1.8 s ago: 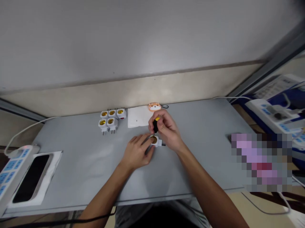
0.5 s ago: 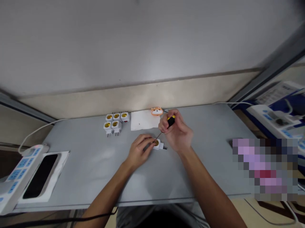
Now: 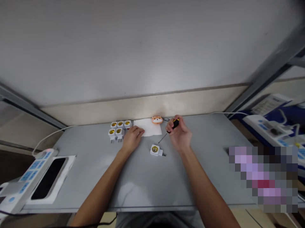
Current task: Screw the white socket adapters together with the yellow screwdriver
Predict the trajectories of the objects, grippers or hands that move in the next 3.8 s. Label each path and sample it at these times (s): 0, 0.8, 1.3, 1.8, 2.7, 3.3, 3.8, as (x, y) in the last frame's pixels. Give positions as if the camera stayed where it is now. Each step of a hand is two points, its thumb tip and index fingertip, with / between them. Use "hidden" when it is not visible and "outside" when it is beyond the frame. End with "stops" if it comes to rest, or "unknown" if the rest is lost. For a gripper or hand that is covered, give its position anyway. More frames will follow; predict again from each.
yellow and black screwdriver: (170, 130) (158, 148) (160, 133) (169, 131) (170, 130) (169, 131) (166, 133)
brass threaded socket shell: (155, 149) (155, 137) (156, 131) stops
small metal screw: (148, 142) (141, 132) stops
left hand: (143, 131)/(144, 132) (156, 152)/(153, 149) (155, 151)/(154, 144) (140, 140)/(138, 149) (143, 143)/(146, 136) (135, 137)/(137, 132) (145, 144)/(147, 143)
right hand: (180, 117)/(176, 120) (158, 151)/(152, 152) (160, 135)/(156, 134) (166, 130)/(162, 130) (168, 130)/(164, 130) (166, 131)/(162, 131) (165, 133)/(160, 132)

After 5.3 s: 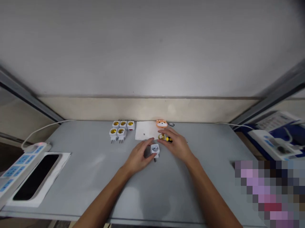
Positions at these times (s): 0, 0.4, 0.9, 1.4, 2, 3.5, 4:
yellow and black screwdriver: (168, 139) (163, 147) (162, 149) (162, 149) (179, 139) (161, 140) (161, 140)
brass threaded socket shell: (161, 136) (156, 144) (155, 147) stops
left hand: (154, 153)/(153, 138) (153, 150)/(147, 133) (154, 151)/(149, 133) (152, 150)/(149, 134) (154, 153)/(154, 139) (143, 141)/(142, 130) (142, 140)/(142, 130)
right hand: (159, 138)/(158, 132) (153, 148)/(150, 142) (153, 150)/(150, 145) (153, 149)/(150, 144) (190, 129)/(178, 131) (164, 136)/(160, 141) (164, 136)/(160, 141)

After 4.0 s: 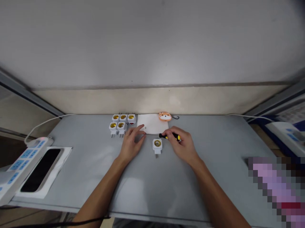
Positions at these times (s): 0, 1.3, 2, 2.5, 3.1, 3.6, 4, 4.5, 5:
yellow and black screwdriver: (164, 136) (164, 138) (174, 139) (174, 138) (173, 140) stops
small metal screw: (146, 134) (146, 138) (156, 145) hidden hidden hidden hidden hidden hidden
left hand: (144, 135)/(144, 125) (145, 137)/(148, 128) (156, 145)/(154, 132) (158, 150)/(158, 133) (161, 155)/(162, 138) (161, 154)/(163, 139) (161, 154)/(163, 139) (161, 154)/(163, 140) (161, 154)/(163, 148)
right hand: (167, 132)/(163, 137) (167, 133)/(165, 139) (174, 136)/(173, 135) (173, 131)/(173, 133) (168, 136)/(169, 139) stops

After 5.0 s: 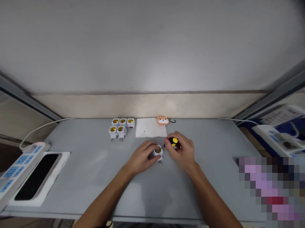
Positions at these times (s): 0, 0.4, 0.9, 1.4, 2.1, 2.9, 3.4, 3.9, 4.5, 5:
yellow and black screwdriver: (171, 143) (172, 143) (170, 138) (166, 137) (164, 140) (169, 134) (168, 136) (166, 140) stops
right hand: (166, 138)/(167, 141) (165, 139)/(167, 143) (161, 132)/(163, 137) (173, 128)/(159, 132) (166, 130)/(164, 137) (165, 127)/(164, 129) (165, 130)/(167, 131) (162, 133)/(167, 134) (166, 130)/(168, 136) (168, 129)/(163, 138)

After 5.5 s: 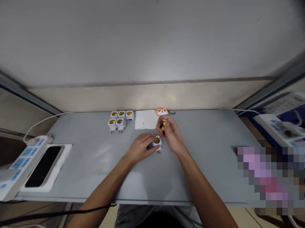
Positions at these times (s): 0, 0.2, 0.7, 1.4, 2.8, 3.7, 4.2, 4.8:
yellow and black screwdriver: (163, 128) (162, 131) (165, 128) (165, 129) (161, 124) (161, 124) (168, 125) (175, 130)
small metal screw: (143, 124) (143, 124) (143, 124) (143, 124) (141, 126) (141, 127) (149, 133) (159, 137)
left hand: (159, 145)/(158, 141) (159, 145)/(158, 141) (159, 145)/(158, 142) (159, 145)/(158, 141) (141, 129)/(138, 121) (140, 128)/(137, 121) (146, 134)/(146, 127) (155, 143)/(153, 127)
right hand: (164, 120)/(160, 123) (163, 121)/(158, 128) (168, 118)/(159, 123) (158, 126)/(158, 129) (169, 116)/(163, 120) (169, 116)/(163, 121) (173, 115)/(170, 119) (173, 121)/(173, 126)

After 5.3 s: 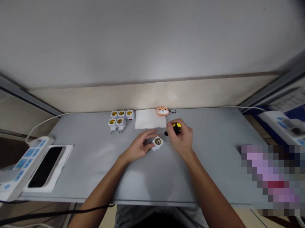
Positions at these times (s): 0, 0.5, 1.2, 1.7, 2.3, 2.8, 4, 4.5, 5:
yellow and black screwdriver: (172, 130) (172, 131) (170, 134) (168, 135) (162, 125) (159, 129) stops
left hand: (155, 144)/(157, 130) (155, 144)/(157, 131) (155, 144)/(159, 132) (155, 144)/(158, 135) stops
right hand: (167, 123)/(169, 127) (168, 123)/(170, 128) (163, 127)/(166, 132) (162, 129)/(164, 134) (154, 120)/(154, 122) (159, 123)/(159, 125) (159, 121)/(154, 125) (162, 119)/(153, 130) (161, 120)/(154, 124)

